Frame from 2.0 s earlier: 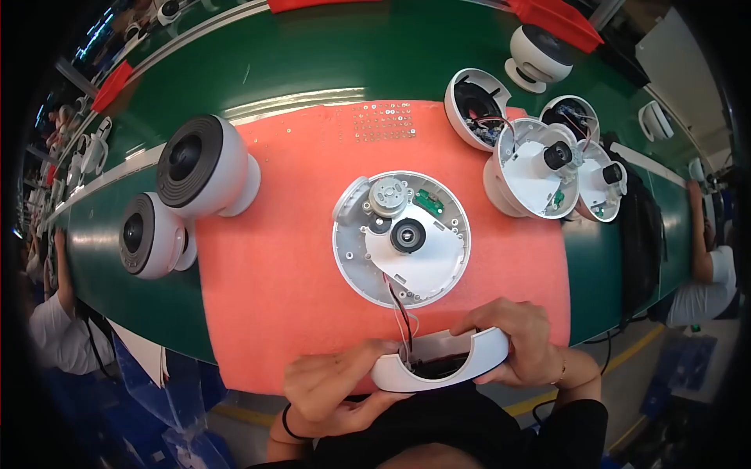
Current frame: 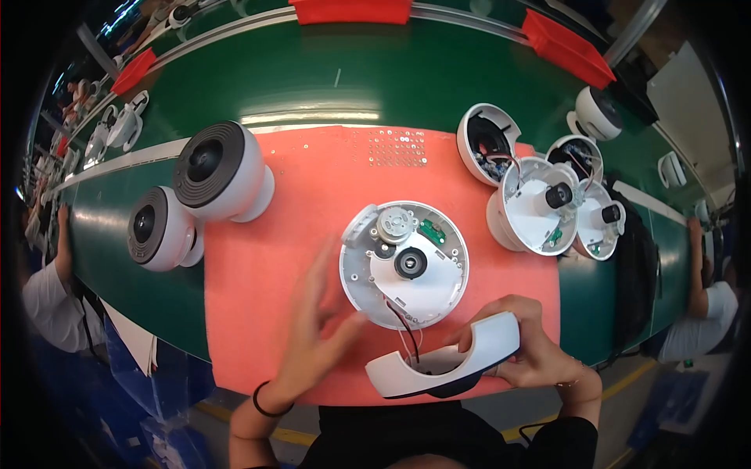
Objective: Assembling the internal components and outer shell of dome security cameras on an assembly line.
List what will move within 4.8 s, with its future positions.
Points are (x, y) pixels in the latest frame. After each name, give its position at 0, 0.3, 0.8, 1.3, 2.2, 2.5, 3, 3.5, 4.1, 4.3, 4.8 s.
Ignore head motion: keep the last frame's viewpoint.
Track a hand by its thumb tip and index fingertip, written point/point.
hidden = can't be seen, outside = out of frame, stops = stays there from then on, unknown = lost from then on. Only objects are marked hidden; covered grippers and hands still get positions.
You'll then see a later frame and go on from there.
white camera body with lens: (404, 264) (387, 313) (390, 288) (388, 293) (392, 282) (391, 283) (399, 291) (378, 158) (395, 68) (374, 82) (366, 87)
black-faced camera front cover: (446, 361) (438, 350) (409, 328) (398, 347) (397, 317) (390, 314) (399, 334) (379, 239) (355, 2) outside (363, 15)
white camera body with lens: (537, 206) (537, 206) (537, 206) (537, 206) (537, 206) (537, 206) (537, 206) (537, 206) (537, 206) (537, 206) (555, 198)
left hand: (361, 311)/(315, 247) (361, 356)/(361, 274) (369, 383)/(345, 326) (357, 383)/(332, 334) (366, 343)/(320, 321) (364, 341)/(318, 320) (375, 348)/(372, 293) (324, 256)/(333, 161) outside/(345, 10) (295, 7)/(351, 15) (336, 34)/(338, 49)
right hand: (471, 379)/(488, 314) (478, 372)/(482, 301) (449, 383)/(455, 308) (445, 395)/(444, 319) (437, 304)/(454, 273) (416, 363)/(387, 334) (424, 345)/(422, 265) (403, 293)/(455, 120) (363, 77)/(445, 25) (369, 33)/(418, 35) (486, 255)/(503, 143)

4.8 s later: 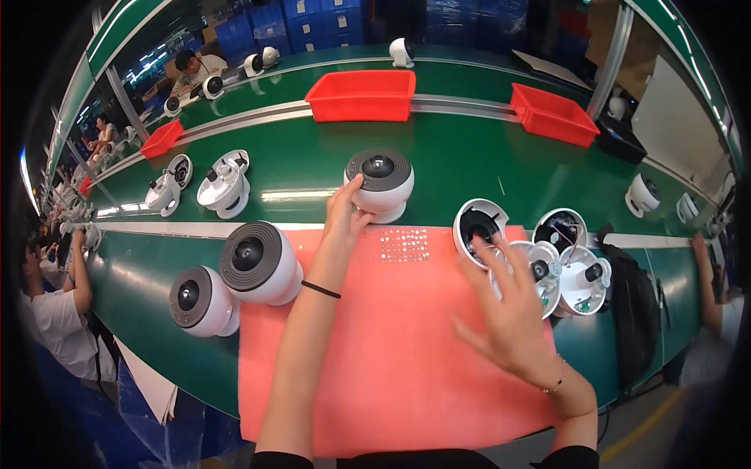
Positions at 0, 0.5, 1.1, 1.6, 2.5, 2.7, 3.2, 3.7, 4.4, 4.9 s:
white camera body with lens: (380, 195) (501, 195) stops
black-faced camera front cover: (378, 168) (586, 208) stops
white camera body with lens: (532, 277) (523, 302) (517, 305) (517, 305) (517, 305) (517, 305) (534, 293) (545, 292) stops
black-faced camera front cover: (480, 231) (448, 298) (441, 348) (444, 354) (455, 374) (460, 379) (509, 393) (505, 391) (487, 394) (484, 413)
left hand: (359, 175)/(359, 178) (425, 260)/(417, 254) (404, 282)/(415, 284) (424, 325)/(424, 317) (434, 360)/(432, 342) (441, 356)/(438, 334) (515, 362)/(522, 329) (533, 358)/(546, 318) (504, 363)/(517, 329) (493, 352)/(493, 351)
right hand: (454, 328)/(457, 267) (521, 365)/(515, 358) (431, 379)/(417, 364) (434, 384)/(422, 376) (456, 386)/(442, 377) (460, 391)/(460, 378) (547, 385)/(558, 348) (558, 365)/(561, 336) (547, 371)/(543, 357) (551, 369)/(539, 342)

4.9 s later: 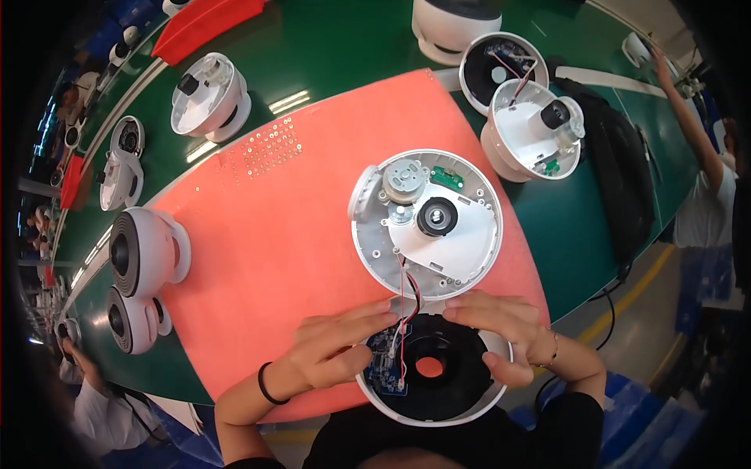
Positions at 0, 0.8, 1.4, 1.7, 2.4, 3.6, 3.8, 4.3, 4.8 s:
white camera body with lens: (427, 224) (419, 269) (381, 341) (377, 335) (383, 311) (356, 315) (363, 310) (358, 335) (108, 241)
black-faced camera front cover: (433, 367) (419, 414) (423, 399) (392, 411) (387, 393) (364, 384) (372, 381) (358, 426) (116, 383)
left hand: (367, 343)/(358, 349) (378, 332)/(343, 245) (325, 416)/(329, 371) (339, 443)/(346, 372) (342, 410)/(305, 371) (329, 393)/(280, 367) (335, 398)/(283, 366) (326, 439)/(325, 326) (117, 396)/(101, 273)
right hand: (490, 359)/(456, 312) (461, 393)/(451, 391) (467, 431)/(465, 359) (435, 438)/(429, 366) (456, 364)/(472, 357) (396, 457)/(358, 351) (404, 444)/(368, 345) (382, 441)/(401, 331) (163, 455)/(95, 220)

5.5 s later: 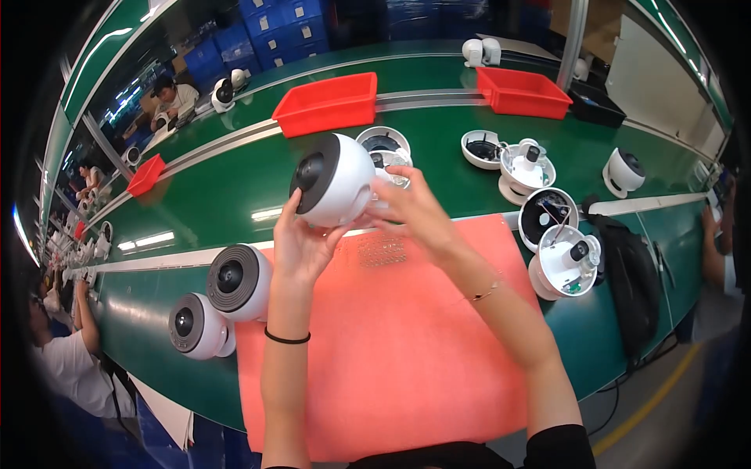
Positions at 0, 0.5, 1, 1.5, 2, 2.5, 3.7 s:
white camera body with lens: (345, 183) (317, 187) (350, 180) (352, 277) stops
black-faced camera front cover: (313, 175) (303, 168) (342, 159) (344, 275) stops
white camera body with lens: (527, 170) (542, 166) (547, 135) (552, 234) (489, 255) (489, 262) (489, 262)
black-faced camera front cover: (483, 149) (483, 149) (486, 121) (468, 269) (427, 313) (447, 314) (447, 314)
white camera body with lens: (391, 171) (391, 171) (391, 171) (436, 174) (314, 291) (261, 378) (316, 416)
black-faced camera front cover: (383, 144) (383, 144) (383, 144) (383, 144) (372, 236) (325, 330) (255, 433)
left hand: (296, 189)/(328, 183) (295, 176)/(298, 179) (341, 169)/(342, 182) (430, 182)/(417, 175) (269, 291)/(288, 273) (213, 369)/(238, 365) (289, 435)/(280, 396)
right hand: (379, 180)/(386, 173) (527, 158)/(521, 169) (542, 134)/(533, 136) (565, 257)/(545, 243) (500, 281)/(484, 275) (390, 371)/(361, 382) (311, 436)/(307, 407)

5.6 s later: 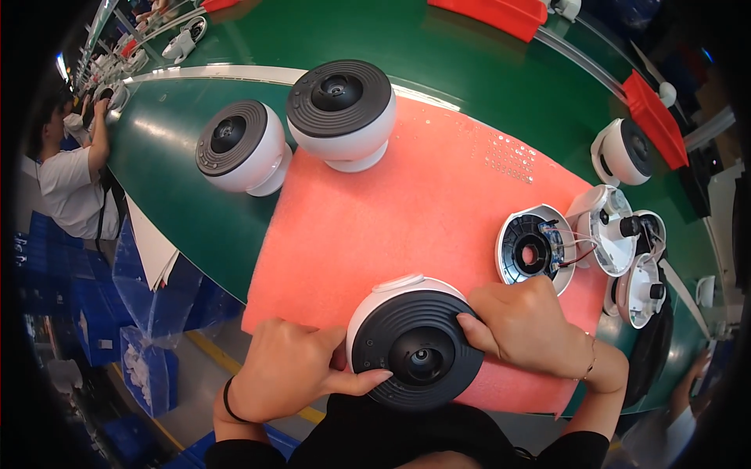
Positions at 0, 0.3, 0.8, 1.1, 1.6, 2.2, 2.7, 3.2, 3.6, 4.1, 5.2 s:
white camera body with lens: (405, 291) (407, 289) (414, 334) (414, 334) (414, 334) (414, 334) (414, 334) (414, 334) (414, 334) (414, 334) (410, 387)
black-faced camera front cover: (417, 351) (425, 348) (424, 384) (412, 408) (385, 447) (385, 438) (387, 441) (395, 436) (396, 433) (408, 430) (432, 395)
left hand: (376, 381)/(330, 358) (378, 381)/(346, 353) (377, 406)/(337, 368) (366, 417)/(350, 370) (348, 447)/(343, 428) (353, 432)/(343, 412) (356, 441)/(349, 417) (355, 436)/(352, 416) (357, 442)/(342, 410) (378, 434)/(352, 397) (340, 397)/(379, 373)
right hand: (453, 323)/(492, 316) (460, 327)/(493, 318) (463, 396)/(492, 352) (455, 418)/(493, 371) (408, 468)/(442, 435) (412, 442)/(427, 423) (422, 445)/(427, 419) (415, 453)/(431, 420) (426, 450)/(439, 408) (451, 449)/(463, 407) (459, 438)/(456, 360)

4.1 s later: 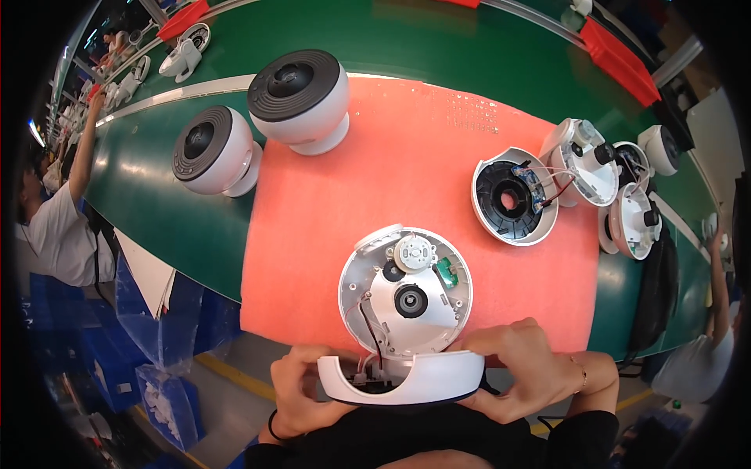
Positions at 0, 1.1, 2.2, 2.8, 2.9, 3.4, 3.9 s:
white camera body with lens: (405, 293) (411, 348) (390, 240) (386, 243) (389, 240) (389, 242) (412, 250)
black-faced camera front cover: (401, 380) (410, 324) (382, 253) (379, 251) (382, 250) (388, 263) (419, 267)
left hand: (375, 394)/(337, 351) (310, 336)/(356, 315) (344, 279)/(304, 267) (348, 280)/(308, 275) (351, 278)/(311, 272) (347, 279)/(305, 271) (384, 307)/(353, 178)
right hand: (455, 397)/(454, 340) (447, 367)/(432, 286) (418, 238)/(448, 220) (406, 293)/(364, 264) (392, 303)/(348, 272) (397, 263)/(388, 173) (418, 285)/(431, 168)

